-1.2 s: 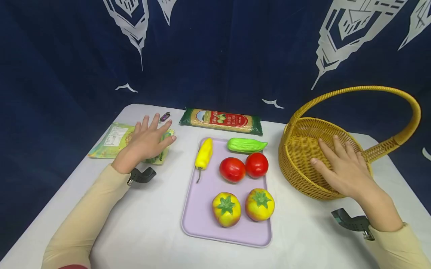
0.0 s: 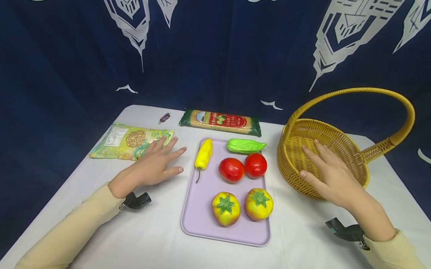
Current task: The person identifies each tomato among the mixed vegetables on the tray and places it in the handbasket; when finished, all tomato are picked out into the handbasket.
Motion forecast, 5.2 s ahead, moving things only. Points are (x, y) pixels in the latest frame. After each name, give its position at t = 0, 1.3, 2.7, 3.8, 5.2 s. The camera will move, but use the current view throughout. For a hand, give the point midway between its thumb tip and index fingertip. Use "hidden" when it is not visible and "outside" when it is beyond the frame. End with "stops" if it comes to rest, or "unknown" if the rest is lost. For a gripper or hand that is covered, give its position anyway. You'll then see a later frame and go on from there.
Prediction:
yellow-red tomato with green leaves: (259, 205) (259, 205) (257, 204) (257, 204) (289, 160)
left hand: (188, 159) (198, 189) (198, 194) stops
right hand: (306, 159) (268, 196) (260, 208) (258, 209) (292, 162)

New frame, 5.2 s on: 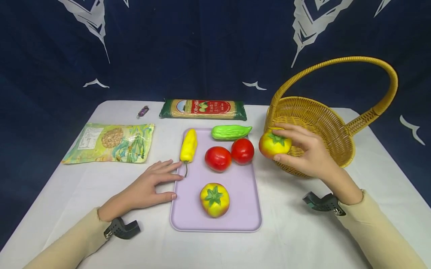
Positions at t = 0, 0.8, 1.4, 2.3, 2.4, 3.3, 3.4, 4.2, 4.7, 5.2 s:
yellow-red tomato with green leaves: (275, 144) (287, 133) (288, 137) (285, 141) stops
right hand: (277, 146) (290, 129) (289, 133) (286, 138) (287, 138) (288, 131) (290, 129) (252, 148) (218, 189) (214, 203)

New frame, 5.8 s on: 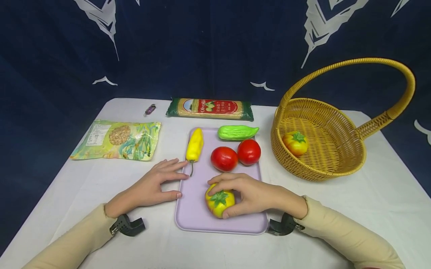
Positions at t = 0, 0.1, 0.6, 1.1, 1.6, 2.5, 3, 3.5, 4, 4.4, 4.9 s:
yellow-red tomato with green leaves: (220, 201) (220, 201) (220, 200) (220, 201) (220, 201) (245, 173) (293, 143) (314, 132) (319, 129) stops
right hand: (220, 205) (220, 205) (220, 205) (219, 206) (219, 206) (246, 177) (296, 143) (319, 129) (324, 125) stops

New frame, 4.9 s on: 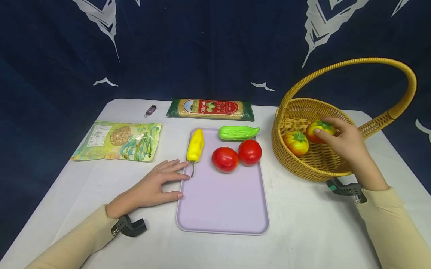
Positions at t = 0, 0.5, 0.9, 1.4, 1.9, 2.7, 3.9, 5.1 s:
right hand: (323, 123) (324, 125) (323, 129) (322, 130) (320, 131) (321, 131) (321, 130) (310, 124)

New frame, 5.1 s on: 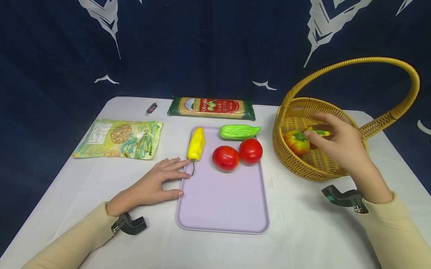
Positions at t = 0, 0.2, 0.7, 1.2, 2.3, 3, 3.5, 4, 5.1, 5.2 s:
red tomato: (251, 152) (251, 152) (251, 152) (251, 152) (250, 152) (251, 151) (251, 151) (252, 150) (258, 147) (262, 146)
right hand: (312, 123) (299, 128) (267, 136) (254, 147) (249, 153) (250, 153) (250, 152) (250, 152) (257, 148) (261, 147)

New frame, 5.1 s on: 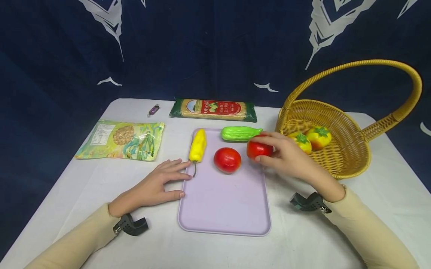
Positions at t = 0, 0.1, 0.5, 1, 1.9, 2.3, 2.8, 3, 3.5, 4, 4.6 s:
red tomato: (259, 149) (263, 147) (286, 144) (310, 143) (327, 151) (325, 156) (318, 156) (315, 155) (310, 155) (307, 156) (305, 156)
right hand: (259, 150) (262, 149) (284, 146) (310, 144) (328, 152) (328, 156) (319, 155) (316, 155) (312, 155) stops

